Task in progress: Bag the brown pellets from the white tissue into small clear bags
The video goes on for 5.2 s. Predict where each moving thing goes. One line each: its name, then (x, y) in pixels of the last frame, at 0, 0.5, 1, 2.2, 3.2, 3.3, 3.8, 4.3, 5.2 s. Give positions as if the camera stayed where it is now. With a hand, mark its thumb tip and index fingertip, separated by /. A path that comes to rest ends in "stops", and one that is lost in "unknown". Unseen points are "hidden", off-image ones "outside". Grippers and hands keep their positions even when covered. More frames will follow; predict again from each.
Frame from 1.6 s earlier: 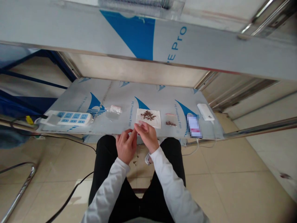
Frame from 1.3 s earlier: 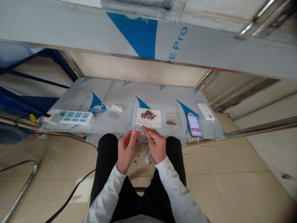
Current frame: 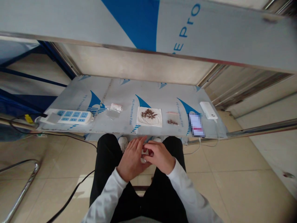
small clear zip bag: (144, 155) (134, 152) (131, 149) (139, 131) (142, 135) (142, 136) (139, 140) (141, 139) (147, 148)
left hand: (147, 159)/(148, 141) (140, 150)/(137, 144) (137, 147)/(135, 143) (143, 129)/(141, 125) (145, 138)/(146, 131) (145, 140)/(146, 134) (144, 137)/(141, 133) (145, 138)/(142, 133) (144, 148)/(144, 146)
right hand: (143, 155)/(142, 155) (151, 119)/(151, 115) (153, 118)/(151, 116) (152, 112)/(153, 111) (142, 138)/(139, 138) (142, 142)/(138, 140) (155, 117)/(153, 115) (147, 127)/(147, 125) (151, 150)/(151, 142)

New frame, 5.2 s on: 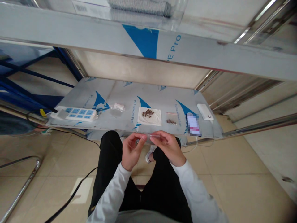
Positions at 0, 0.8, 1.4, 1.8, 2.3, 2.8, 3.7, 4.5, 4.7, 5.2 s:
small clear zip bag: (148, 139) (148, 137) (149, 137) (150, 139) (150, 139) (149, 138) (150, 137) (172, 117) stops
left hand: (146, 138)/(145, 138) (143, 134)/(142, 135) (144, 134)/(142, 136) (147, 137)/(147, 136) (146, 137)/(146, 137) (145, 136)/(145, 137) (149, 136)/(150, 135) (124, 113)/(122, 114) (124, 111)/(116, 107) (123, 111)/(120, 112)
right hand: (152, 140)/(152, 135) (155, 136)/(155, 135) (156, 135)/(154, 133) (152, 138)/(152, 137) (155, 137)/(155, 137) (153, 137)/(153, 137) (152, 134)/(151, 134) (174, 111)/(176, 110) (177, 115)/(181, 111) (171, 129)/(170, 125)

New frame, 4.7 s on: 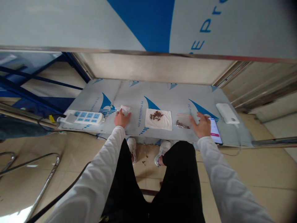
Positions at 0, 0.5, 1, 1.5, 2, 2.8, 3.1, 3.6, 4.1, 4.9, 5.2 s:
small clear zip bag: hidden (125, 110) (125, 111) (132, 120) (146, 141) (153, 160) (140, 154) (139, 158) (138, 155) (144, 141) (140, 143)
left hand: (130, 113)/(122, 110) (129, 114)/(127, 114) (129, 114)/(128, 116) (135, 127)/(135, 124) (142, 145)/(137, 137) (157, 160)/(158, 148) (150, 155)/(143, 149) (148, 159)/(142, 154) (146, 153)/(141, 149) (151, 140)/(146, 137) (147, 141)/(142, 138)
right hand: (191, 118)/(196, 113) (184, 137)/(183, 132) (176, 144)/(173, 140) (159, 134)/(157, 131) (157, 144)/(162, 140) (151, 159)/(152, 162) (161, 123)/(160, 118) (156, 115)/(153, 115) (155, 114)/(154, 113) (157, 125)/(154, 121) (158, 120)/(154, 119)

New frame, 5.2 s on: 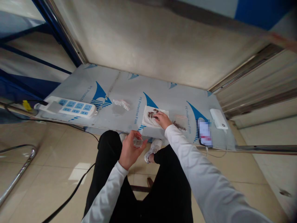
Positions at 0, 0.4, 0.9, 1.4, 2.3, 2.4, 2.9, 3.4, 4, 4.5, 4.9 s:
small clear zip bag: (138, 142) (137, 141) (136, 140) (149, 121) (151, 124) (151, 124) (153, 127) (155, 143) (159, 150) (163, 152) (165, 153)
left hand: (145, 141)/(140, 138) (144, 140)/(139, 137) (143, 139)/(139, 135) (152, 122)/(150, 118) (156, 120)/(157, 116) (155, 119)/(156, 115) (156, 125)/(154, 120) (160, 139)/(153, 128) (153, 140)/(151, 138) (155, 141)/(154, 139) (157, 142)/(156, 141)
right hand: (156, 119)/(152, 117) (155, 118)/(153, 117) (155, 118)/(154, 116) (157, 112)/(160, 111) (155, 118)/(153, 120) (154, 118)/(152, 118) (154, 125)/(148, 120) (158, 139)/(157, 139) (160, 141)/(159, 137) (164, 143)/(162, 142) (164, 145)/(163, 143)

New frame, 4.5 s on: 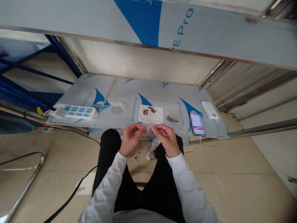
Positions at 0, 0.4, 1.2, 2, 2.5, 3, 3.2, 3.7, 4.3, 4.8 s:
small clear zip bag: (148, 133) (149, 134) (150, 137) (153, 141) (151, 140) (149, 140) (150, 138) (171, 115) (168, 114) (168, 114)
small clear zip bag: hidden hidden hidden hidden hidden hidden (121, 105) (121, 105) (132, 115) (139, 127)
left hand: (145, 128)/(145, 128) (147, 129)/(146, 129) (150, 133)/(149, 132) (150, 137)/(150, 136) (148, 137)/(149, 138) (148, 136)/(150, 140) (144, 128)/(145, 131) (118, 112)/(114, 110) (129, 120)/(129, 116) (133, 129)/(130, 120)
right hand: (152, 129)/(152, 129) (153, 131)/(152, 130) (152, 133)/(151, 133) (155, 137)/(155, 138) (153, 136)/(155, 139) (152, 136)/(152, 138) (154, 130)/(154, 131) (177, 110)/(179, 109) (142, 119)/(145, 112) (147, 123)/(147, 120)

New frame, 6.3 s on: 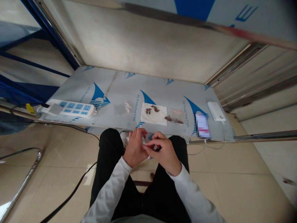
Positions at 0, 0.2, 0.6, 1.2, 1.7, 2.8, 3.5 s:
small clear zip bag: (145, 142) (139, 143) (133, 146) (133, 139) (149, 129) (137, 131) (137, 129)
left hand: (148, 145)/(146, 136) (147, 142)/(141, 137) (141, 145)/(136, 141) (141, 136)/(137, 133) (156, 130)/(153, 125) (144, 129)/(140, 126) (144, 128)/(140, 125)
right hand: (144, 148)/(143, 148) (154, 125)/(153, 124) (156, 111)/(155, 109) (156, 111)/(155, 110) (151, 129)/(149, 125) (156, 111)/(155, 110) (157, 109)/(156, 108)

